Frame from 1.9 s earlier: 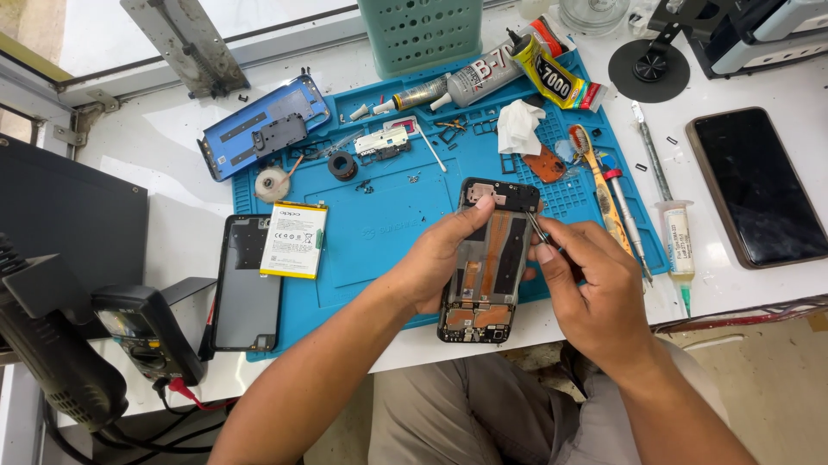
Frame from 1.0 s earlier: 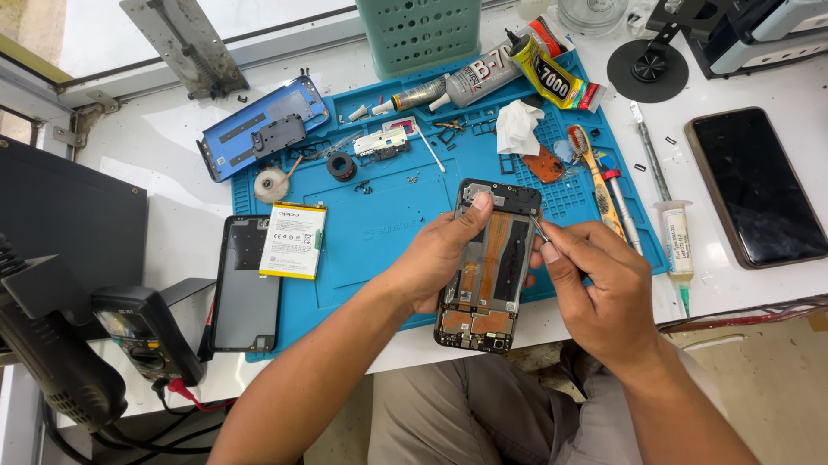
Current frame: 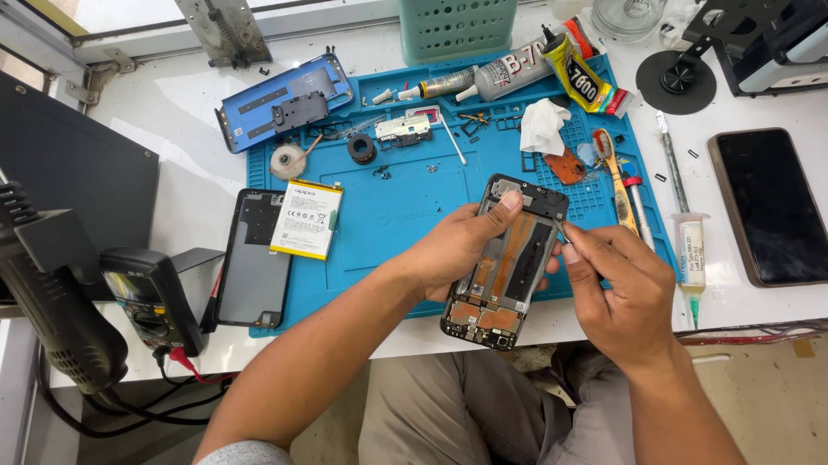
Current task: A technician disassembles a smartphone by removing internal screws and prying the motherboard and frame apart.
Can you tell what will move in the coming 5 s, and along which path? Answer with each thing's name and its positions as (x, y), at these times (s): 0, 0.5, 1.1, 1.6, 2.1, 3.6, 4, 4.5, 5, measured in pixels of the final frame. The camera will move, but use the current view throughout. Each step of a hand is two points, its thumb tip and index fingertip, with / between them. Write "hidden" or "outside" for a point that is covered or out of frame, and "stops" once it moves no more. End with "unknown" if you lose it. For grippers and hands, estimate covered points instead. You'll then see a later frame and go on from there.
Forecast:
left hand: (524, 192)/(551, 236) (523, 203)/(552, 254) (523, 201)/(555, 250) (523, 201)/(557, 250) (524, 202)/(556, 251) (523, 198)/(547, 257) (529, 201)/(547, 259) (534, 198)/(541, 247) (536, 196)/(530, 236)
right hand: (573, 242)/(563, 222) (573, 259)/(567, 234) (571, 254)/(567, 234) (572, 253)/(570, 234) (573, 253)/(570, 234) (557, 255)/(565, 229) (555, 242)/(557, 236) (560, 247)/(559, 240) (563, 252)/(549, 237)

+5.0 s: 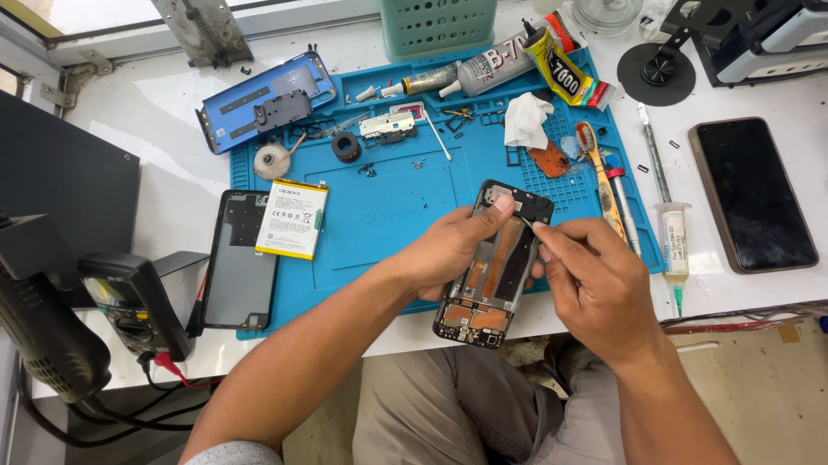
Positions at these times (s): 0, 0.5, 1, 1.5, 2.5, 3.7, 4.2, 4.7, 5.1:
opened smartphone chassis: (494, 264) (494, 262) (494, 262) (497, 262) (498, 278) (497, 280) (498, 281) (454, 248) (452, 246)
metal tweezers: (549, 248) (546, 245) (546, 245) (557, 245) (621, 241) (631, 286) (610, 302) (629, 305) (632, 311)
black loudspeaker module: (519, 201) (518, 200) (517, 200) (520, 197) (569, 216) (573, 233) (554, 240) (564, 245) (574, 244)
left hand: (519, 189)/(515, 229) (516, 187)/(499, 215) (526, 185)/(515, 222) (519, 194)/(537, 238) (524, 246)/(546, 257) (532, 229)/(552, 276) (523, 224)/(557, 261) (493, 218)/(487, 207) (502, 242)/(485, 167)
right hand: (548, 245)/(534, 230) (551, 244)/(533, 226) (548, 243)/(530, 224) (550, 238)/(539, 220) (587, 233)/(600, 226) (596, 244)/(609, 267) (577, 257)/(586, 273) (589, 256)/(604, 276) (598, 262)/(610, 282)

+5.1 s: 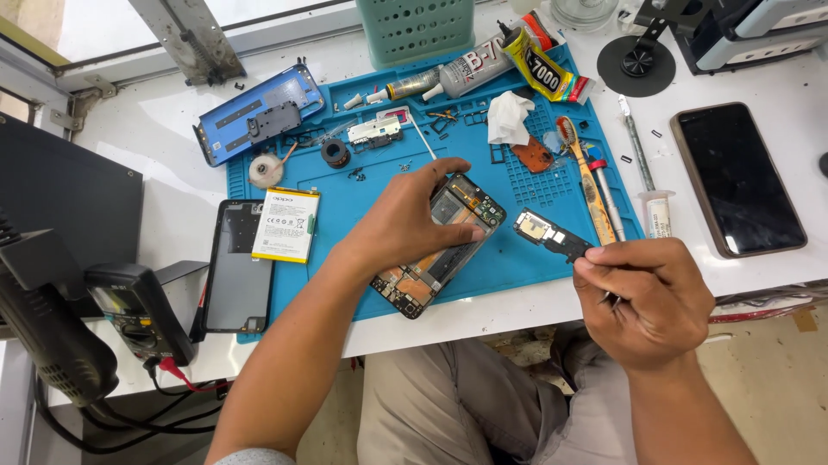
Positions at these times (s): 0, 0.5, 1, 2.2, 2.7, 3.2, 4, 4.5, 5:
opened smartphone chassis: (437, 244) (456, 255) (459, 258) stops
metal tweezers: (611, 298) (599, 280) (597, 254) (595, 205) (586, 206) (602, 214) (582, 201) stops
black loudspeaker module: (552, 235) (547, 228) (545, 219) (486, 203) (500, 194) (519, 212) (516, 225) (530, 214) (517, 216)
left hand: (485, 237)/(467, 166) (496, 275)/(497, 185) (498, 281)/(502, 180) (489, 205)/(484, 195) (479, 192)/(493, 191) (502, 233)/(516, 197) (501, 227)/(504, 214) (488, 214)/(508, 200) (496, 230)/(514, 188)
right hand: (577, 252)/(588, 270) (568, 245)/(579, 258) (575, 228)/(570, 233) (574, 215)/(588, 178) (562, 217)/(556, 189) (552, 228)/(555, 199) (541, 236)/(556, 219) (557, 227)/(577, 203) (536, 244)/(558, 221)

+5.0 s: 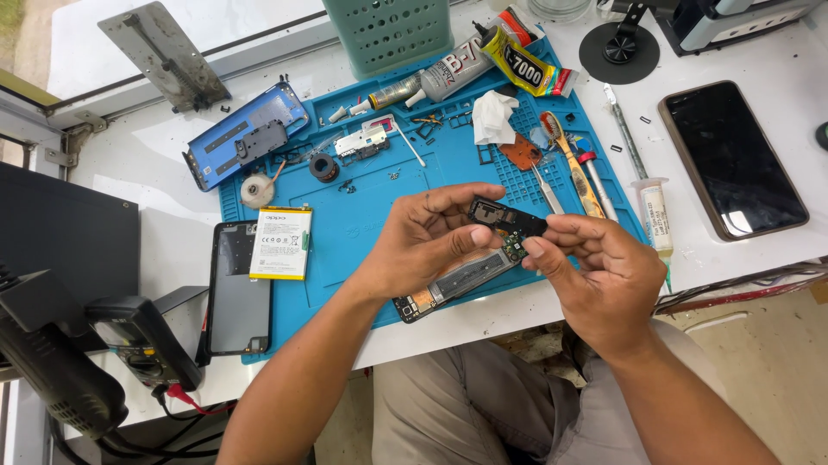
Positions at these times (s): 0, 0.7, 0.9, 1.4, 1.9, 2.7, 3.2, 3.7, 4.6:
black loudspeaker module: (507, 218) (498, 228) (489, 233) (474, 225) (473, 229) (445, 203) (429, 203) stops
worn orange toothbrush: (578, 178) (578, 178) (578, 178) (582, 179) (586, 180) (558, 187) (500, 230) (475, 235) (479, 225)
left hand: (486, 235)/(501, 191) (477, 218)/(489, 207) (480, 218)/(486, 212) (473, 208)/(474, 207) (476, 209)/(476, 211) (441, 182)/(457, 186) (435, 170)/(441, 193) (440, 179)/(436, 194) (439, 177)/(436, 203)
right hand: (529, 245)/(550, 219) (531, 244)/(527, 243) (508, 261)/(505, 266) (589, 224)/(599, 209) (596, 213)/(613, 214) (605, 224)/(584, 211) (523, 272)/(513, 228) (504, 272)/(483, 231) (508, 265)/(491, 224)

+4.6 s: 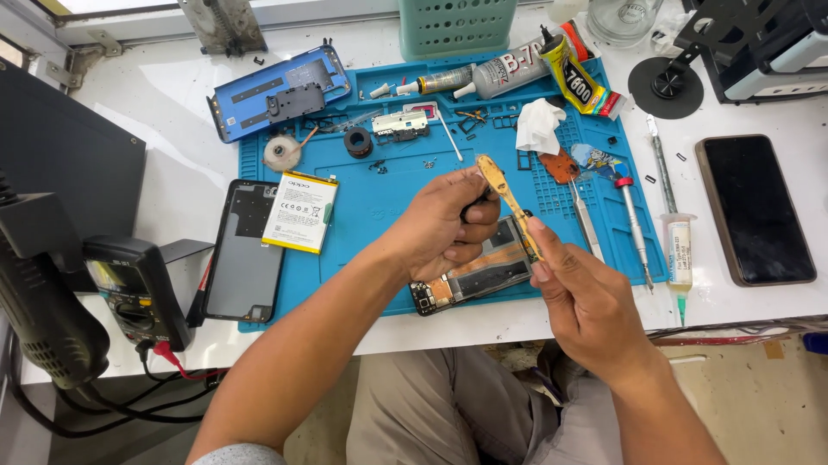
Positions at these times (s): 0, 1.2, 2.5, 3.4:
left hand: (485, 174)/(481, 199) (486, 175)/(494, 191) (474, 158)/(480, 179) (469, 159)/(476, 177)

